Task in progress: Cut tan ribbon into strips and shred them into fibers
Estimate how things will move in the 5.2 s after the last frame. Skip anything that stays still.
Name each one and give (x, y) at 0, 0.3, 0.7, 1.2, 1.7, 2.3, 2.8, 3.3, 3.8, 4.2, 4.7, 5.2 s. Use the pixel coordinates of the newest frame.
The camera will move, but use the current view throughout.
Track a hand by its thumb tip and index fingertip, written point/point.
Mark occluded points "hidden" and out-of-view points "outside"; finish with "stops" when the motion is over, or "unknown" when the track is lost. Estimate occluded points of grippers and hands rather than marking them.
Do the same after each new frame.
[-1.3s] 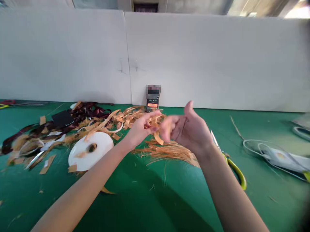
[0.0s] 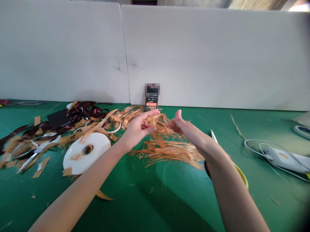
red and yellow handled scissors: (227, 159) (227, 159) (227, 159) (227, 159) (227, 159) (227, 159) (227, 159) (227, 159) (227, 159) (222, 164) (222, 162) (225, 159)
frayed tan ribbon strip: (154, 126) (153, 126) (153, 126) (153, 127) (150, 127) (151, 125) (153, 130) (123, 112) (134, 143) (132, 147) (137, 144) (150, 132)

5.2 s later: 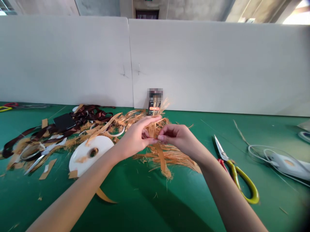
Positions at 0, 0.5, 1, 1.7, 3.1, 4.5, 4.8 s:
frayed tan ribbon strip: (155, 137) (154, 134) (157, 138) (158, 140) (159, 141) (157, 134) (157, 136)
left hand: (156, 139)/(163, 119) (155, 134)/(160, 115) (159, 140)/(165, 120) (163, 142)/(166, 120) (163, 145)/(165, 125) (163, 140)/(163, 119) (161, 139)/(162, 119)
right hand: (157, 138)/(161, 141) (166, 143)/(171, 150) (186, 114)/(177, 106) (186, 117)/(176, 123) (188, 111)/(173, 115) (179, 119)/(168, 132) (190, 113)/(162, 143)

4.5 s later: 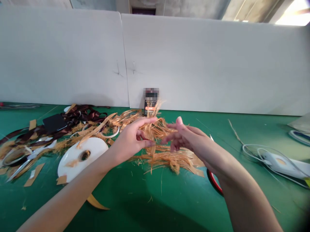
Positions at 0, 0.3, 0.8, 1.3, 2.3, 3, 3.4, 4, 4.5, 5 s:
frayed tan ribbon strip: (151, 135) (151, 137) (152, 136) (152, 136) (150, 137) (150, 137) (151, 132) (161, 138) (160, 137) (160, 136)
small wad of tan fibers: (174, 167) (174, 167) (174, 167) (174, 167) (174, 167) (174, 167) (174, 167) (174, 167) (151, 201) hidden
left hand: (157, 141)/(158, 120) (155, 141)/(156, 120) (157, 143)/(156, 121) (157, 141)/(157, 121) (156, 143)/(157, 122) (150, 129)/(155, 119) (146, 122)/(155, 115) (107, 121)/(112, 113) (130, 182)/(142, 184) (157, 138)/(151, 129)
right hand: (174, 120)/(163, 133) (185, 114)/(155, 146) (196, 106)/(157, 123) (200, 103)/(165, 111) (198, 107)/(163, 112) (155, 135)/(153, 125) (145, 147)/(149, 135) (166, 149)/(164, 137) (165, 145)/(164, 133) (157, 145)/(158, 134)

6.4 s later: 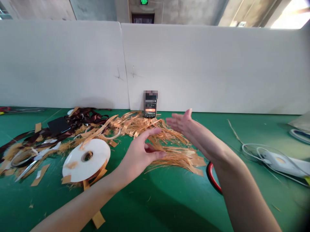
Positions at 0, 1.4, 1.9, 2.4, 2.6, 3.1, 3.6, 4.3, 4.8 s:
red and yellow handled scissors: (213, 174) (213, 174) (213, 174) (224, 173) (225, 171) (237, 183) (198, 202) (192, 201) (184, 208)
frayed tan ribbon strip: (155, 145) (136, 161) (128, 179) (133, 178) (132, 173) (130, 161) (136, 157) (136, 156) (134, 141)
left hand: (169, 152)/(161, 130) (148, 180)/(152, 163) (132, 191)/(134, 175) (139, 188)/(143, 179) (138, 183)/(140, 169) (134, 171)/(142, 151) (137, 167)/(149, 149) (136, 166)/(150, 152) (136, 144)/(133, 132)
right hand: (191, 107)/(166, 113) (178, 154)/(177, 153) (228, 193)/(222, 185) (217, 172)/(232, 182) (218, 168)/(234, 184) (231, 185)/(240, 188) (201, 213)/(200, 192) (201, 210)/(202, 202) unknown

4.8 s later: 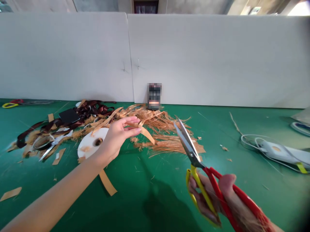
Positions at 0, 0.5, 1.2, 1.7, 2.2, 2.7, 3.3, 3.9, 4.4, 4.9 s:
red and yellow handled scissors: (185, 178) (175, 181) (164, 177) (178, 171) (203, 179) (207, 181) stops
frayed tan ribbon strip: (140, 128) (144, 127) (147, 137) (132, 137) (145, 149) (163, 155) (184, 150) (180, 156) stops
short tan ribbon piece: hidden hidden hidden (145, 138) (145, 138) (145, 138) (145, 138) (134, 139) (127, 140) (112, 146)
small wad of tan fibers: (134, 140) (134, 140) (134, 140) (134, 140) (134, 140) (134, 140) (134, 140) (132, 138) (130, 137) (138, 148)
left hand: (144, 129)/(140, 119) (149, 127)/(142, 118) (150, 136)/(143, 128) (141, 138)/(136, 132) (127, 142)/(142, 137) (151, 156)/(158, 145) (135, 136)/(136, 134) (131, 126)/(133, 127) (126, 130)/(127, 135) (104, 132)/(109, 128)

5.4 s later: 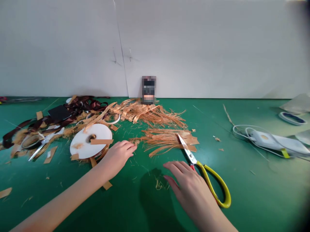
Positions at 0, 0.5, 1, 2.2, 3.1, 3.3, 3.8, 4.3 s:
red and yellow handled scissors: (200, 170) (198, 171) (198, 171) (219, 166) stops
white spool of tan ribbon: (91, 140) (91, 140) (91, 140) (91, 140) (90, 140) (89, 140) (84, 144) (86, 139)
small wad of tan fibers: (136, 142) (125, 148) (111, 155) hidden hidden hidden hidden hidden
left hand: (131, 153)/(138, 151) (126, 165)/(135, 164) (177, 224)/(184, 190) (117, 139)/(115, 145) (99, 150)/(101, 142) (101, 151)/(102, 142) (106, 137)/(100, 128) (101, 148)/(95, 133)
right hand: (169, 175)/(163, 169) (195, 184)/(197, 170) (207, 187)/(204, 176) (221, 172)/(228, 174) (124, 176)/(122, 161) (108, 167)/(110, 164) (133, 182)/(130, 188) (170, 180)/(171, 191)

